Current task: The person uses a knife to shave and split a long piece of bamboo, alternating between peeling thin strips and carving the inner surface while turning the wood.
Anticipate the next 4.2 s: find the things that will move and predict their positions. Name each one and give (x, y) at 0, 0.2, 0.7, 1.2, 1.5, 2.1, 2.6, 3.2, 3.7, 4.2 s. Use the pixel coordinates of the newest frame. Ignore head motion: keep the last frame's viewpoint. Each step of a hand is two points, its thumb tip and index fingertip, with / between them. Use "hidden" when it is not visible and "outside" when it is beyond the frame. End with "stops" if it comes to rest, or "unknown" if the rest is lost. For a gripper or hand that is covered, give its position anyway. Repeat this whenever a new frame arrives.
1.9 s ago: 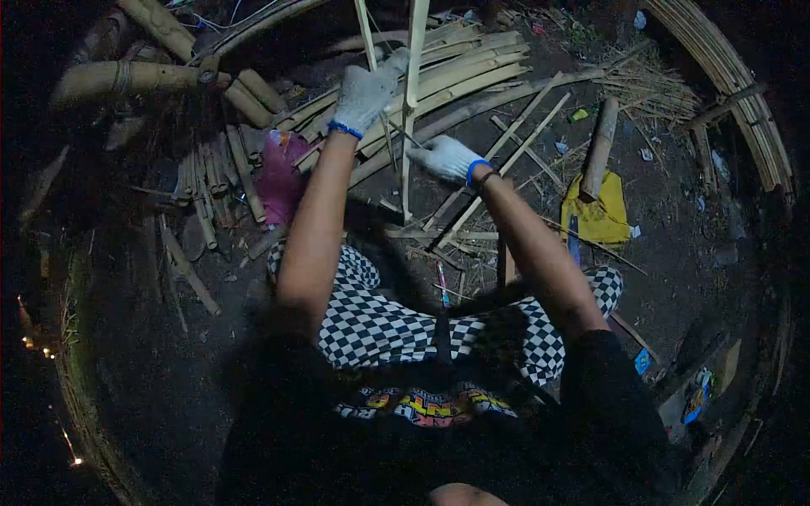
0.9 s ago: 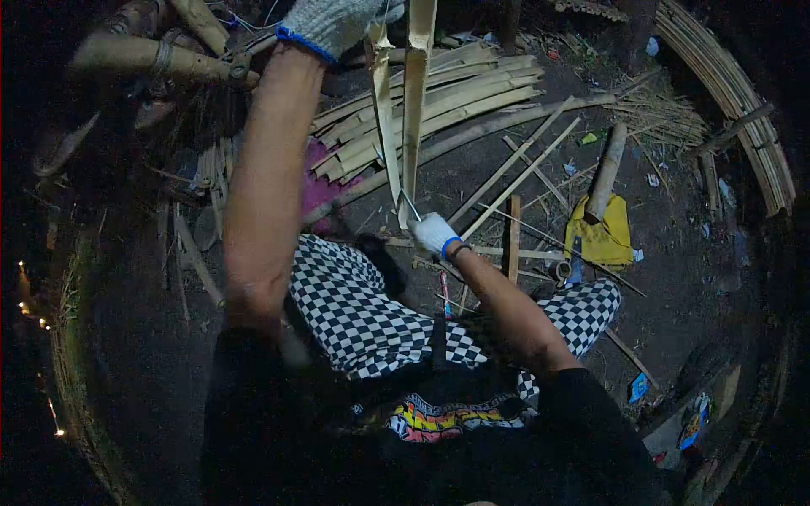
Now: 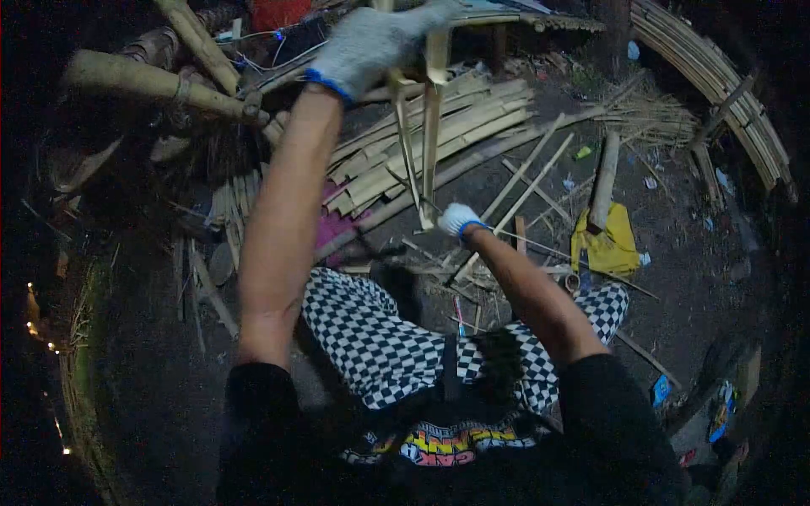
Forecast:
machete knife: (424, 202) (433, 206) (442, 237) (433, 252) (424, 224) (453, 204) (459, 205) (522, 226) (571, 211) (598, 188)
narrow bamboo slat: (402, 89) (389, 88) (408, 104) (406, 107) (416, 91) (427, 117) (438, 135) (427, 98) (508, 138) (533, 165)
left hand: (446, 2)/(432, 2) outside (435, 152)/(415, 159) (417, 141)/(418, 158) (421, 116)/(415, 144) (442, 112)/(444, 143) (451, 112)/(453, 138) (437, 108)/(425, 108) (494, 165)/(487, 163) (507, 193)/(504, 189)
right hand: (442, 220)/(446, 221) (442, 232)/(456, 243) (442, 238)/(451, 252) (421, 246)/(424, 261) (411, 223)/(414, 242) (458, 224)/(466, 225) (469, 220)/(473, 223) (514, 235)/(526, 241) (564, 226)/(566, 243) (588, 192)/(584, 202)

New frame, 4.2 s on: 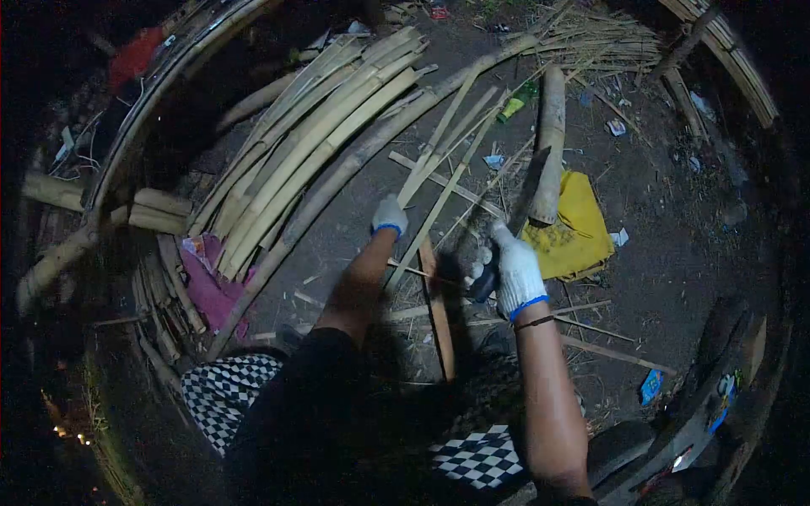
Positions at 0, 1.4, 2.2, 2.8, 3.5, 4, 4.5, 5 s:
machete knife: (521, 209) (503, 213) (501, 207) (495, 207) (483, 206) (456, 206) (487, 207) (459, 220)
bunch of thin bamboo strips: (445, 183) (432, 220) (403, 186) (432, 162) (432, 158) (437, 164) (377, 184) (252, 183)
left hand: (399, 206)/(394, 199) (383, 299)/(374, 293) (351, 257)/(340, 248) (403, 212)/(383, 191) (387, 230)/(383, 223) (395, 247)/(387, 242) (332, 248)/(321, 241) (234, 240)/(227, 230)
right hand: (500, 220)/(492, 246) (482, 215)/(477, 234) (475, 215)/(467, 238) (471, 219)/(464, 242) (457, 224)/(452, 247) (428, 225)/(425, 247) (461, 225)/(453, 245) (449, 253)/(450, 273)

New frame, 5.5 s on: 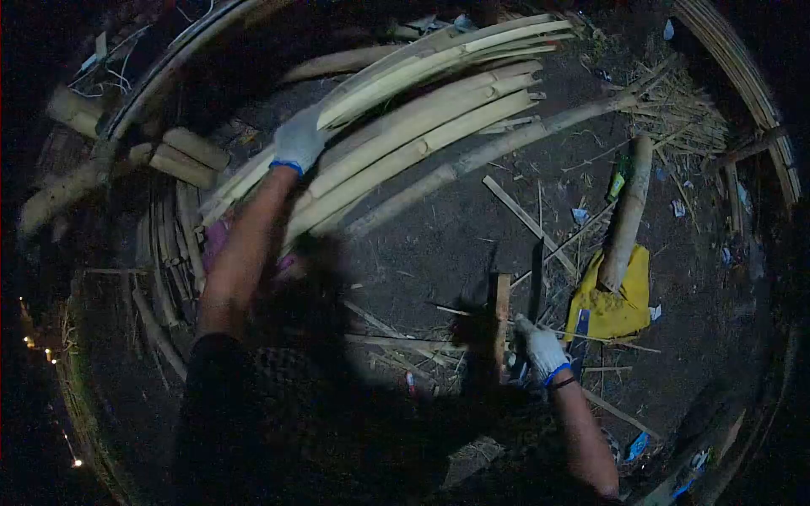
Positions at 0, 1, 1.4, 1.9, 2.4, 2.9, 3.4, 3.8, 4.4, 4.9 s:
machete knife: (537, 288) (537, 292) (535, 288) (530, 290) (527, 289) (528, 288) (532, 289) (548, 277) (578, 310) (590, 303)
bunch of thin bamboo strips: (367, 95) (429, 172) (421, 176) (433, 172) (444, 164) stops
wide split bamboo piece: (399, 149) (399, 149) (399, 149) (399, 149) (399, 149) (388, 163) (372, 164) (332, 169) (378, 128) (221, 218)
left hand: (327, 128)/(318, 111) (375, 214)/(358, 190) (376, 216)/(371, 190) (379, 207)/(372, 206) (381, 198)/(367, 186) (365, 181)/(361, 168) (361, 193)/(343, 155) (317, 197)/(295, 151) (417, 272)/(370, 199) (144, 142)/(169, 106)
right hand: (519, 330)/(515, 315) (524, 328)/(514, 337) (519, 322)/(517, 337) (515, 320)/(513, 336) (511, 323)/(514, 336) (510, 323)/(508, 336) (515, 318)/(517, 336) (526, 316)/(519, 324) (540, 335)/(531, 361) (551, 330)/(535, 355)

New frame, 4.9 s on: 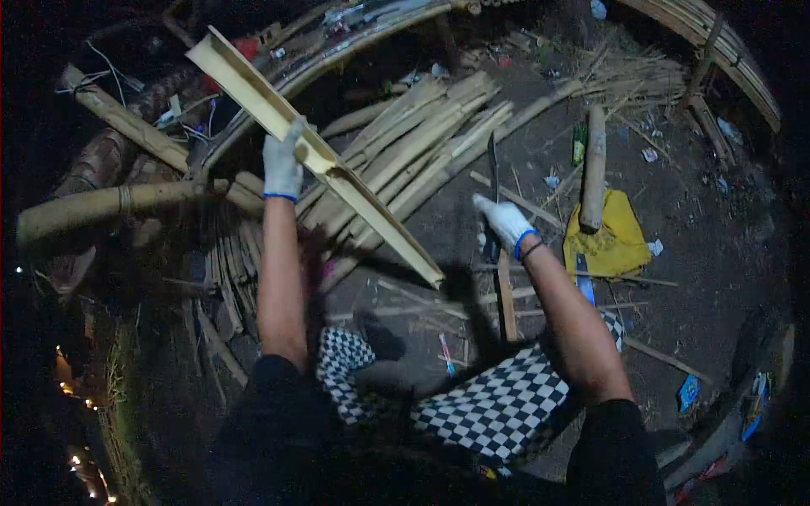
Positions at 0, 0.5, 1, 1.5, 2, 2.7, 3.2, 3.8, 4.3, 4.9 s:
machete knife: (494, 177) (498, 194) (472, 218) (425, 162) (118, 45) (113, 69) (119, 65) (82, 83) (109, 71) (176, 69)
wide split bamboo piece: (316, 154) (314, 152) (276, 152) (224, 183) (205, 180) (206, 190) (214, 189) (203, 172) (207, 174) (256, 154)
left hand: (301, 121)/(300, 118) (291, 97)/(291, 104) (293, 102)/(291, 113) (300, 147)/(302, 157) (311, 159)/(302, 159) (308, 167)/(293, 158) (310, 165)/(298, 161) (307, 153)/(301, 154) (320, 170)/(320, 170) (342, 155)/(343, 147)
right hand: (476, 198)/(479, 222) (485, 219)/(485, 221) (471, 237)/(477, 229) (449, 206)/(452, 178) (138, 79)/(163, 59) (133, 93)/(151, 74) (139, 93)/(157, 70) (80, 103)/(103, 73) (132, 95)/(155, 76) (220, 127)/(226, 125)

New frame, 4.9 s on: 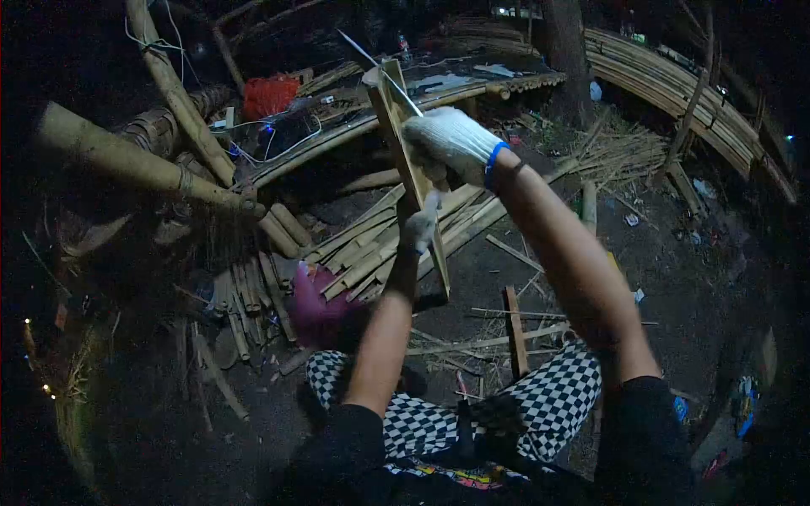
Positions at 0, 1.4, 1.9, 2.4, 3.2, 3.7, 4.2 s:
machete knife: (386, 82) (417, 178) (422, 173) (394, 209) (437, 298) (435, 283) (449, 294)
wide split bamboo piece: (411, 177) (414, 194) (417, 179) (389, 214) (394, 219) (397, 227) (393, 225)
thin bamboo strip: hidden hidden hidden hidden (401, 196) (419, 214) (404, 213)
left hand: (433, 199)/(433, 194) (372, 78)/(379, 66) (388, 135)/(380, 130) (349, 193)/(345, 189) (428, 238)/(416, 242) (413, 227)/(411, 241) (407, 205)/(397, 184)
right hand: (415, 146)/(415, 147) (432, 195)/(443, 200) (439, 179)/(446, 181) (419, 208)/(427, 212) (427, 312)/(429, 320) (443, 300)/(451, 303) (458, 302)/(464, 305)

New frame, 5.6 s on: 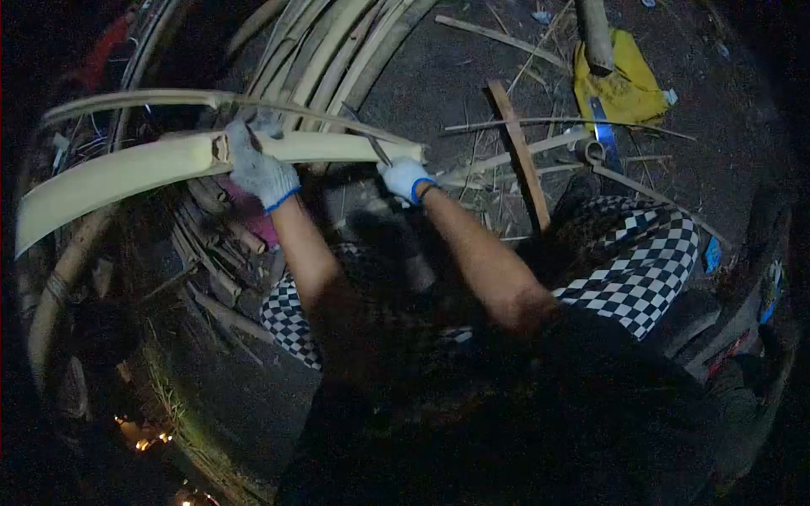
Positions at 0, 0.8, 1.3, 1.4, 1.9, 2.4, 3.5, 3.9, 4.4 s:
machete knife: (376, 147) (408, 159) (386, 138) (386, 150) (465, 186) hidden hidden hidden hidden
wide split bamboo piece: (221, 152) (233, 143) (224, 132) (224, 131) (272, 85) (152, 99) (154, 87) (153, 105) (134, 86)
thin bamboo strip: (221, 99) (250, 84) (470, 288) (510, 328) stops
left hand: (233, 125)/(244, 113) (248, 119)/(263, 125) (238, 108)/(248, 118) (236, 105)/(245, 115) (288, 72)/(308, 77) (143, 74)/(201, 84) (191, 117)/(238, 98) (177, 131)/(226, 98) (192, 132)/(244, 115)
right hand: (379, 165)/(393, 178) (423, 175)/(430, 177) (379, 162)/(373, 175) (376, 159)/(375, 180) (497, 185)/(511, 186) unknown

